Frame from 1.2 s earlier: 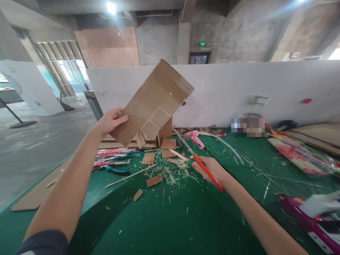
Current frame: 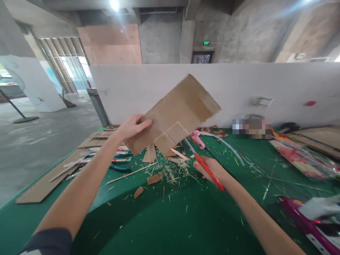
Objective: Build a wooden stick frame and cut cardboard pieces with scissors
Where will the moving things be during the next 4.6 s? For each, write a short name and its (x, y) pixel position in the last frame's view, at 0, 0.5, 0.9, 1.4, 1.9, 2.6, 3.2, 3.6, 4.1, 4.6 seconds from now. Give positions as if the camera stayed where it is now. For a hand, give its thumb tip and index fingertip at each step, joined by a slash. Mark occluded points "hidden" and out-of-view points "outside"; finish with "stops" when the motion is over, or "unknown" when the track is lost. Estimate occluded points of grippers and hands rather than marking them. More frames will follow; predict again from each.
brown cardboard sheet: (173, 115) (178, 132) (153, 116) (162, 121) stops
red and yellow scissors: (199, 159) (196, 166) (198, 159) (199, 159) (199, 159) (200, 159) (199, 161) (199, 161) (198, 161) (197, 160)
left hand: (149, 125)/(148, 126) (163, 128)/(154, 126) (140, 115)/(130, 118) (151, 120)/(141, 123) (153, 121)/(142, 124) (152, 120)/(141, 125) (151, 121)/(139, 125) (151, 121)/(139, 125) (151, 120)/(138, 125) (152, 121)/(141, 125)
right hand: (192, 164)/(196, 167) (189, 169)/(195, 170) (195, 168)/(196, 168) (196, 169)/(195, 167) (196, 168)/(195, 167) (196, 166)/(194, 166) (196, 170)/(192, 166) (196, 171)/(192, 167) (193, 167)/(200, 171) (193, 167)/(204, 173)

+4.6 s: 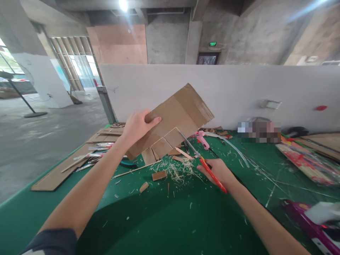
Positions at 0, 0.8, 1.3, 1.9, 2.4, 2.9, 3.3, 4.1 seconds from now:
right hand: (197, 166)/(208, 172) (198, 168)/(210, 173) (199, 168)/(203, 171) (199, 167)/(207, 171) (198, 166)/(209, 173) (198, 168)/(205, 172) (196, 168)/(199, 172) (190, 163)/(188, 164)

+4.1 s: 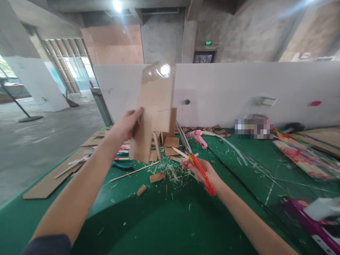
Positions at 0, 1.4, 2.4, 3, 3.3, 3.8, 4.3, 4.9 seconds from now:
brown cardboard sheet: hidden (171, 139) (148, 104) (163, 111) (163, 112) (162, 112) (164, 113) (167, 115)
red and yellow scissors: (193, 157) (206, 153) (195, 158) (193, 158) (194, 159) (194, 159) (195, 160) (197, 156)
right hand: (187, 164)/(185, 165) (190, 160)/(192, 159) (190, 164)/(195, 167) (191, 165)/(194, 166) (191, 165)/(194, 167) (191, 165)/(195, 166) (191, 165)/(195, 168) (193, 162)/(197, 169)

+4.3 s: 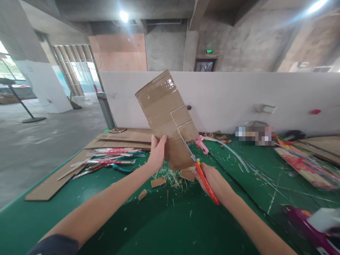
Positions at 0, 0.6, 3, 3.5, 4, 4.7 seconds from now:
brown cardboard sheet: (167, 119) (171, 121) (172, 120) stops
left hand: (165, 137)/(163, 134) (168, 134)/(164, 132) (166, 129)/(163, 125) (167, 129)/(165, 125) (167, 128)/(165, 124) (167, 127)/(165, 121)
right hand: (193, 170)/(198, 173) (196, 167)/(199, 175) (192, 166)/(190, 175) (192, 171)/(195, 185) unknown

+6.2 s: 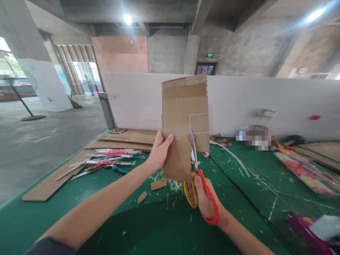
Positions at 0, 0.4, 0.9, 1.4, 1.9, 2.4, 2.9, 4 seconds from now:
right hand: (194, 175)/(189, 187) (194, 175)/(189, 188) (196, 173)/(189, 187) (195, 175)/(189, 191) (194, 175)/(186, 188) (195, 176)/(183, 175) (195, 174)/(190, 189) (191, 176)/(187, 191)

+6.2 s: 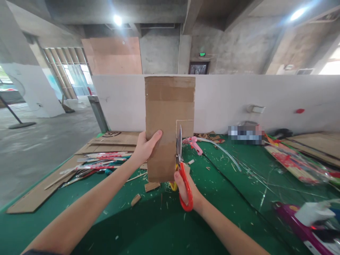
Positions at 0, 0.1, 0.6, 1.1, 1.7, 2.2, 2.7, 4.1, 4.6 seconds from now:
right hand: (174, 169)/(166, 165) (174, 170)/(167, 163) (172, 176)/(170, 165) (173, 174)/(170, 167) (174, 171)/(174, 174) (172, 173)/(176, 177) (176, 168)/(177, 177) stops

